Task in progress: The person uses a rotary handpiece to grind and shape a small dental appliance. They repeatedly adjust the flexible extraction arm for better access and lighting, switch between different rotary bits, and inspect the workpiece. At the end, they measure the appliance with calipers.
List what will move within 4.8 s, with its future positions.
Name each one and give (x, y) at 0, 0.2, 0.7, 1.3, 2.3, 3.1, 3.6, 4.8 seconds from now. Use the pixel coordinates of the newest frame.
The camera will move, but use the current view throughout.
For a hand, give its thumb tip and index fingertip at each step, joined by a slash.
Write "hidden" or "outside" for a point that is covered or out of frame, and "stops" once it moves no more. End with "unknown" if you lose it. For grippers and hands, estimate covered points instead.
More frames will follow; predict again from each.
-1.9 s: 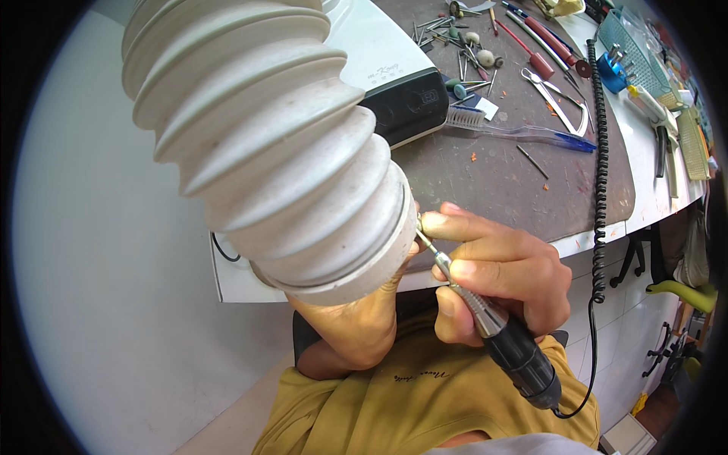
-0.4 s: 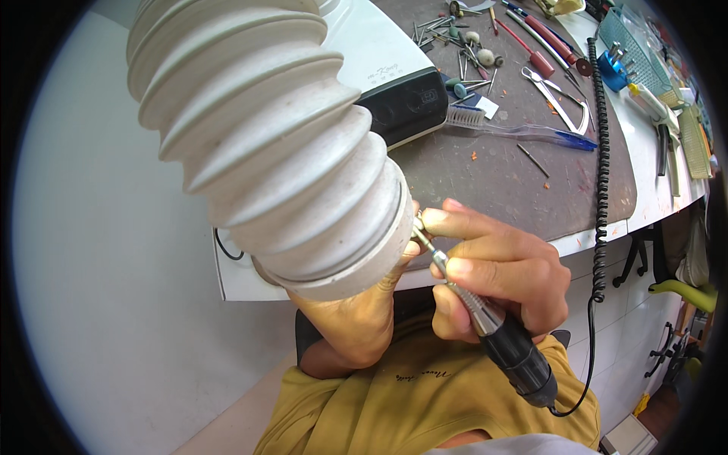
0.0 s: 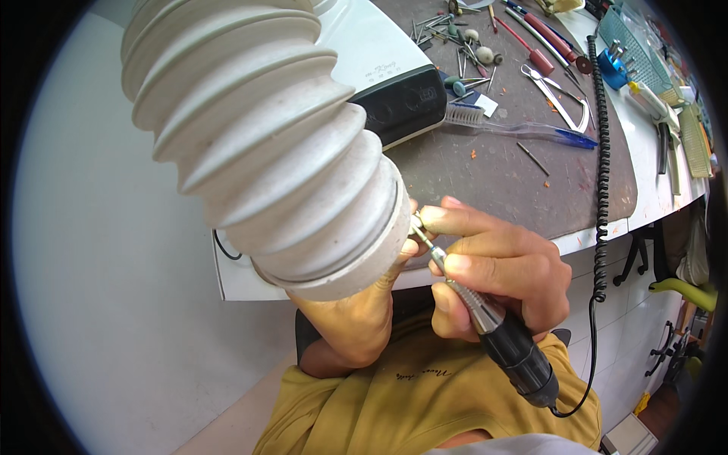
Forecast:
black and silver rotary handpiece: (500, 333) (496, 341) (500, 333) (496, 338) (511, 331) (505, 300) (519, 336) (513, 328)
small metal dental bridge: (415, 222) (405, 227) (415, 219) (412, 217) (420, 197) (430, 229) hidden hidden
left hand: (402, 238)/(385, 205) (396, 234)/(382, 205) (400, 233)/(384, 207) (392, 229)/(380, 199) (381, 236)/(377, 196) (392, 236)/(367, 188) (377, 243)/(389, 210) (375, 247)/(381, 221)
right hand: (427, 287)/(454, 259) (424, 289)/(452, 260) (424, 288)/(451, 259) (422, 290)/(452, 261) (439, 294)/(477, 253) (419, 240)/(447, 215) (450, 296)/(480, 268) (445, 300)/(471, 255)

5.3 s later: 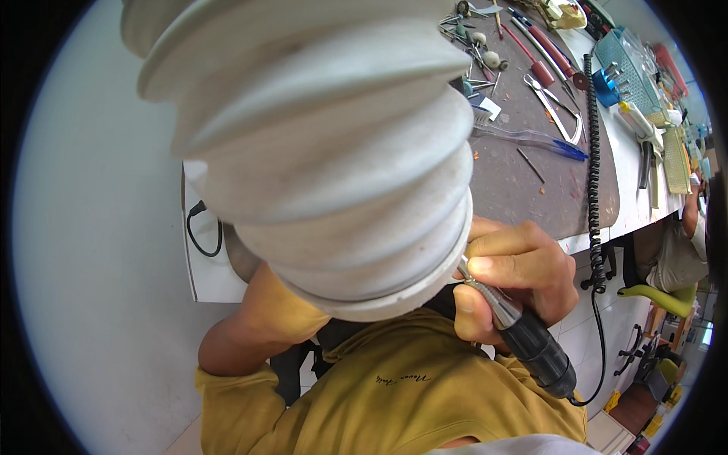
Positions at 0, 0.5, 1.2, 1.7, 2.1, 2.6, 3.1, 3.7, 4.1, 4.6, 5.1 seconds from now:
black and silver rotary handpiece: (520, 329) (518, 329) (535, 324) (522, 319) (532, 325) (523, 320) (536, 322) stops
left hand: (363, 245)/(367, 215) (362, 243)/(366, 212) (324, 201)/(356, 202) (338, 213)/(361, 204) (347, 223)/(364, 207) (350, 231)/(366, 205) (351, 238)/(360, 211) (334, 219)/(355, 210) (299, 190)/(350, 211) (346, 237)/(350, 215) (345, 243)/(349, 221)
right hand: (452, 299)/(481, 256) (450, 300)/(479, 255) (465, 299)/(487, 259) (444, 281)/(466, 256) (454, 295)/(478, 262) (446, 275)/(466, 253) (465, 295)/(485, 258) (449, 306)/(478, 252) (447, 305)/(478, 251) (458, 305)/(479, 257) (453, 287)/(471, 260)

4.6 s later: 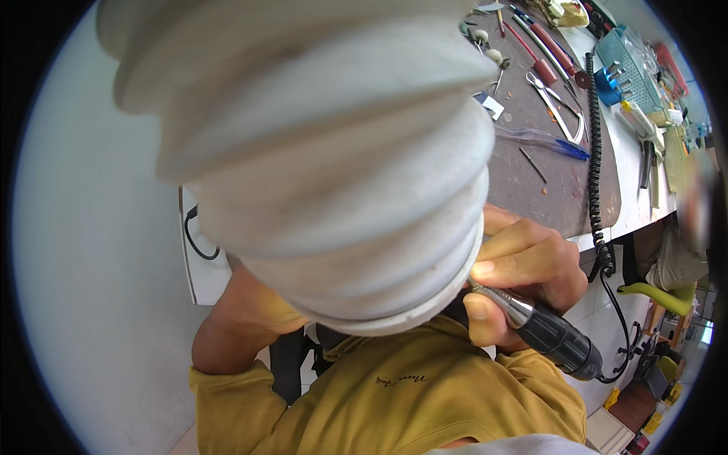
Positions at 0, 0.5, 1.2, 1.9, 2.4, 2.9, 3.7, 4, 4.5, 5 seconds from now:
black and silver rotary handpiece: (536, 324) (534, 322) (536, 320) (538, 324) (536, 316) (540, 319) (545, 317) (537, 315) (543, 316) (540, 289)
left hand: (346, 238)/(350, 216) (345, 245)/(348, 222) (351, 243)/(356, 218) (360, 240)/(370, 211) (381, 241)/(393, 211) (377, 240)/(394, 212) (371, 241)/(389, 216) (376, 228)/(391, 207) (380, 231)/(390, 205) (423, 251)/(416, 220)
right hand: (460, 308)/(481, 260) (455, 289)/(473, 263) (450, 299)/(475, 257) (458, 306)/(483, 261) (460, 296)/(476, 262) (463, 297)/(476, 262) (464, 302)/(478, 260) (457, 303)/(477, 259) (472, 295)/(488, 254) (456, 243)/(480, 218)

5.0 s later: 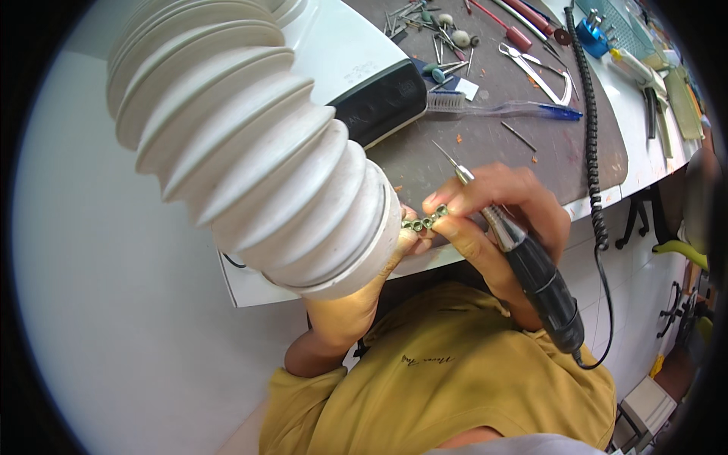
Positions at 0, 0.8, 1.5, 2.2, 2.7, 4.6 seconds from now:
black and silver rotary handpiece: (524, 257) (524, 240) (508, 278) (548, 260) (541, 254) (540, 261)
small metal dental bridge: (423, 222) (427, 214) (425, 195) hidden hidden hidden
left hand: (412, 233)/(403, 208) (388, 232)/(374, 217) (419, 223)/(397, 174) (362, 227)/(372, 203) (364, 226)/(375, 201) (366, 237)/(376, 202)
right hand: (441, 223)/(455, 198) (440, 213)/(449, 192) (437, 226)/(452, 204) (465, 249)/(481, 222) (452, 249)/(465, 224) (456, 257)/(464, 229)

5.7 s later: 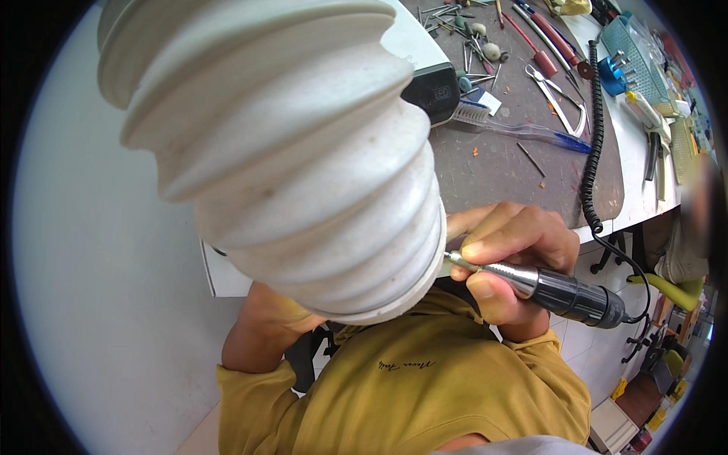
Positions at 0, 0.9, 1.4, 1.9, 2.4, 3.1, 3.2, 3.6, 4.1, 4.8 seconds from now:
black and silver rotary handpiece: (546, 288) (541, 288) (540, 290) (542, 289) (545, 290) (543, 289) (542, 291) (535, 289) (529, 303) (511, 332)
left hand: (369, 246)/(370, 207) (344, 239)/(340, 203) (351, 237)/(351, 206) (353, 238)/(346, 200) (356, 237)/(362, 204) (356, 238)/(366, 209) (352, 237)/(362, 207) (387, 249)/(371, 212) (352, 253)/(338, 210) (401, 257)/(399, 230)
right hand: (458, 278)/(470, 251) (461, 275)/(473, 248) (458, 274)/(469, 248) (459, 272)/(468, 247) (465, 278)/(476, 248) (464, 279)/(473, 247) (464, 276)/(473, 248) (454, 257)/(475, 223) (444, 273)/(467, 226) (439, 311)/(471, 271)

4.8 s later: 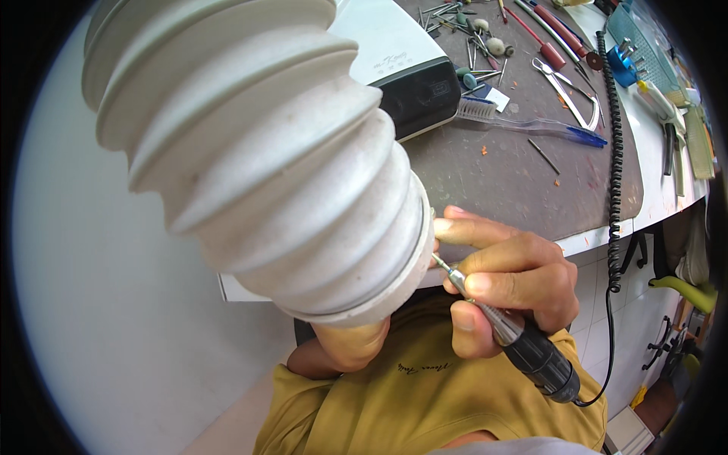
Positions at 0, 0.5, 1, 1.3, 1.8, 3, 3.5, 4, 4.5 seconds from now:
left hand: (405, 261)/(402, 232) (395, 250)/(374, 222) (406, 246)/(389, 212) (401, 246)/(387, 213) (401, 242)/(390, 211) (378, 249)/(373, 226) (402, 245)/(389, 215) (394, 251)/(380, 226) (378, 246)/(361, 223)
right hand: (443, 318)/(476, 275) (450, 298)/(475, 259) (453, 296)/(474, 261) (442, 296)/(478, 274) (446, 298)/(478, 271) (440, 297)/(477, 273) (455, 300)/(476, 264) (460, 303)/(477, 261) (468, 299)/(492, 266)

